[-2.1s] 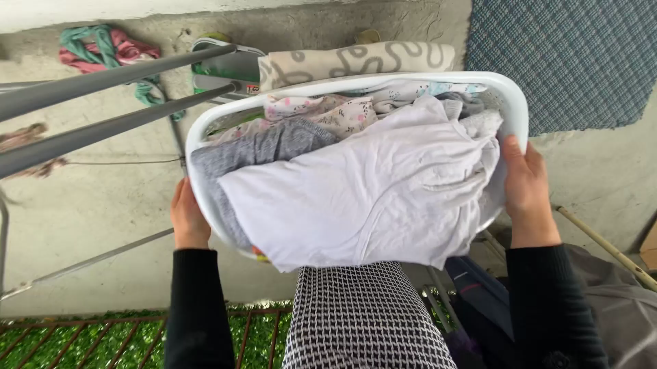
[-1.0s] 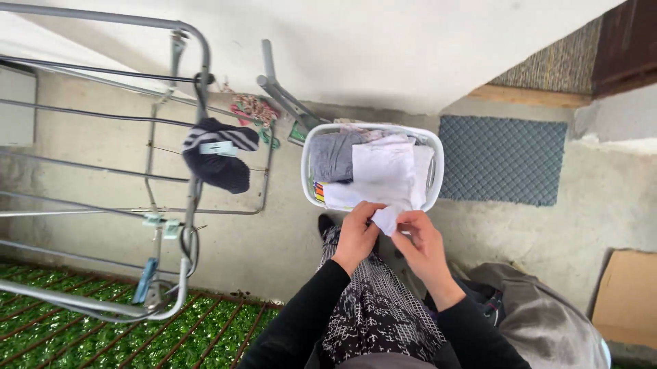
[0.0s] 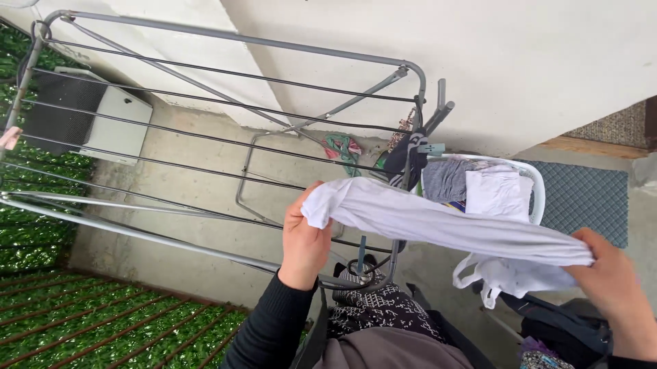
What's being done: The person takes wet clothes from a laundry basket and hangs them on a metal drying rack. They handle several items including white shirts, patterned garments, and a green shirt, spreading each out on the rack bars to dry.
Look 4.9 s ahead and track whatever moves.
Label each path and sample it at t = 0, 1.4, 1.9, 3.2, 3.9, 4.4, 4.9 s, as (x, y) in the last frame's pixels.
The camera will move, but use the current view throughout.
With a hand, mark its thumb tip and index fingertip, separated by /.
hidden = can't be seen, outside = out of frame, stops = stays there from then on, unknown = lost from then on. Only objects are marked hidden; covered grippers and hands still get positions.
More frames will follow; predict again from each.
white sleeveless top: (452, 231) (230, 73) (201, 48) (243, 33) (267, 68) (266, 59) (262, 61)
left hand: (326, 205)/(324, 186) (201, 52)/(210, 45) (170, 38)/(184, 36) (205, 43)/(215, 30) (227, 89)/(222, 91) (229, 80)/(230, 81) (234, 83)/(231, 83)
right hand: (570, 263)/(564, 255) (342, 90)/(346, 80) (340, 94)/(351, 85) (378, 62)/(382, 38) (400, 109)/(406, 110) (392, 102)/(395, 104) (420, 102)/(425, 97)

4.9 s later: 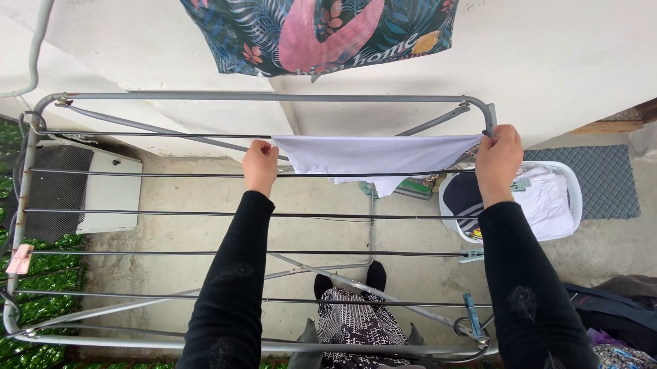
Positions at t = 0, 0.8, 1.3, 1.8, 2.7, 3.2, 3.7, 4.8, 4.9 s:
white sleeveless top: (375, 158) (353, 155) stops
flamingo print bag: (323, 36) (323, 36) (323, 36) outside outside (558, 127) hidden (582, 248) (560, 248)
left hand: (275, 150)/(269, 149) (301, 260)/(304, 256) (264, 184)/(266, 174) (205, 50)/(219, 52) (249, 53)/(251, 41) (381, 145)/(387, 122) (512, 236)/(512, 224) (556, 269)/(549, 271) (546, 265)/(540, 267)
right hand: (490, 141)/(497, 135) (394, 228)/(390, 224) outside outside outside outside unknown

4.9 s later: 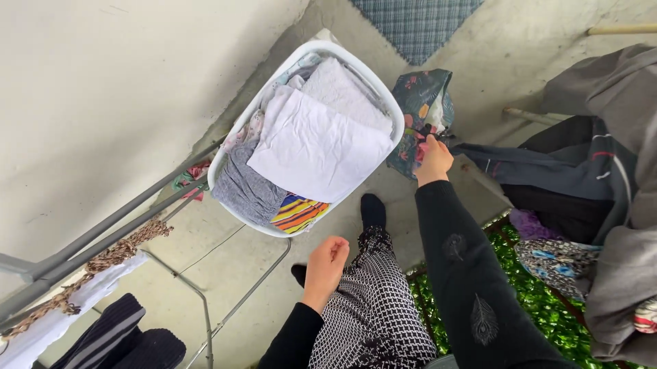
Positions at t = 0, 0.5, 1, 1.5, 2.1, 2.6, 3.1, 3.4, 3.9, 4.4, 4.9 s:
white T-shirt: (316, 146) (322, 147) (322, 142) (316, 233) outside outside outside outside outside outside outside
flamingo print bag: (421, 121) (409, 133) (409, 133) hidden hidden hidden hidden hidden hidden hidden hidden
left hand: (344, 246)/(346, 245) (279, 167)/(269, 154) (301, 173)/(301, 171) (326, 320)/(312, 307) outside outside outside outside outside outside outside
right hand: (426, 141)/(428, 146) (413, 188)/(413, 180) (376, 214)/(373, 208) (354, 271)/(350, 269) unknown

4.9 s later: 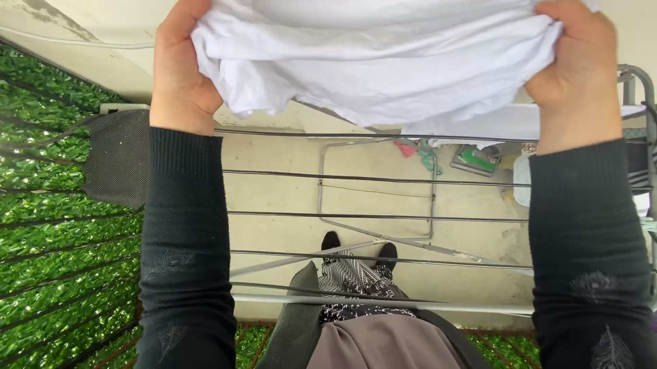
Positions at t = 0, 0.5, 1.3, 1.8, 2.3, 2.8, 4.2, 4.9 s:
white T-shirt: (375, 56) (338, 141) (327, 99) (330, 145) (328, 109) (339, 120) (332, 108) (340, 114)
left hand: outside/(221, 5) (241, 132)/(247, 136) (216, 83)/(217, 75) (228, 172)/(227, 131) (222, 104)/(231, 103) (238, 110)/(230, 108) (197, 68)/(196, 74) (223, 88)/(220, 89)
right hand: (536, 10)/(555, 20) (423, 139)/(427, 135) (427, 127)/(425, 108) (413, 175)/(428, 130) (426, 108)/(414, 108) (420, 121)/(428, 116) (440, 93)/(451, 67) (447, 107)/(454, 83)

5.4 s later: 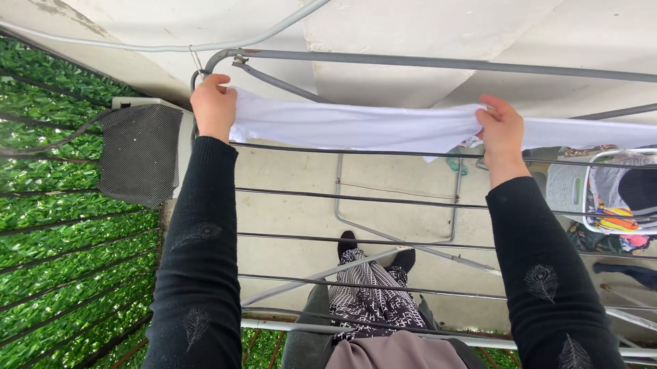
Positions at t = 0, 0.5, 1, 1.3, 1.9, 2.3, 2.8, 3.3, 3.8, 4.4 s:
white T-shirt: (357, 125) (349, 128) (348, 125) (316, 125) stops
left hand: (232, 93)/(225, 82) (222, 95)/(221, 88) (230, 103)/(228, 95) (279, 157)/(272, 154) (293, 157)/(281, 159) (537, 178)/(522, 172) outside outside outside outside/(631, 200)
right hand: (479, 112)/(485, 97) (479, 116)/(486, 101) (475, 130)/(477, 124) (506, 171)/(510, 167) outside outside outside outside outside outside

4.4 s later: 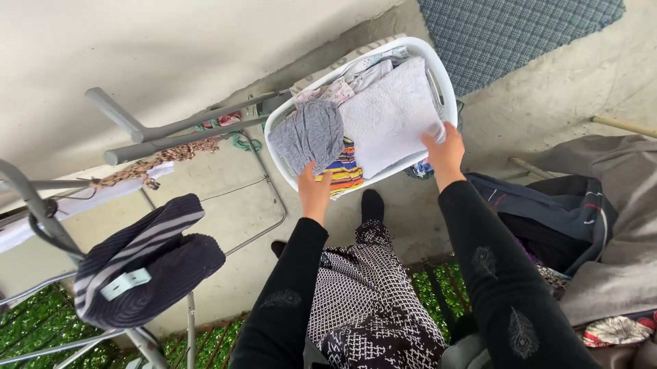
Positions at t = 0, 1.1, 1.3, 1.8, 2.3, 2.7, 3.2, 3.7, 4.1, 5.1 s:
white textured cloth: (393, 116) (306, 176) (306, 178) (322, 169) (305, 191) (285, 200) (312, 158) (303, 181) (303, 181) hidden
pink floral garment: (323, 94) (323, 94) (323, 94) (323, 94) (328, 123) (335, 146) (382, 136) (383, 288) outside outside
off-white garment: (368, 77) (339, 141) (334, 137) (336, 130) (407, 101) stops
heather gray garment: (307, 136) (288, 138) (285, 138) (299, 131) (273, 173) (266, 173) (299, 129) (299, 129) (299, 129) hidden
dark gray garment: hidden (388, 114) (387, 105) (381, 92) stops
multicolored striped garment: (344, 169) hidden hidden hidden (315, 147) (322, 180) (357, 141) stops
left hand: (331, 173)/(314, 165) (292, 168)/(294, 164) (290, 169)/(294, 166) (322, 162)/(296, 157) (285, 212)/(278, 205) (277, 214)/(272, 202) (320, 172)/(314, 168) (353, 214)/(391, 205) outside outside
right hand: (421, 138)/(444, 127) (404, 144)/(414, 122) (408, 128)/(408, 115) (358, 146)/(365, 125) (354, 140)/(370, 130) (371, 156)/(368, 145) (417, 161)/(414, 160) outside/(352, 365) (373, 263)/(355, 248) outside

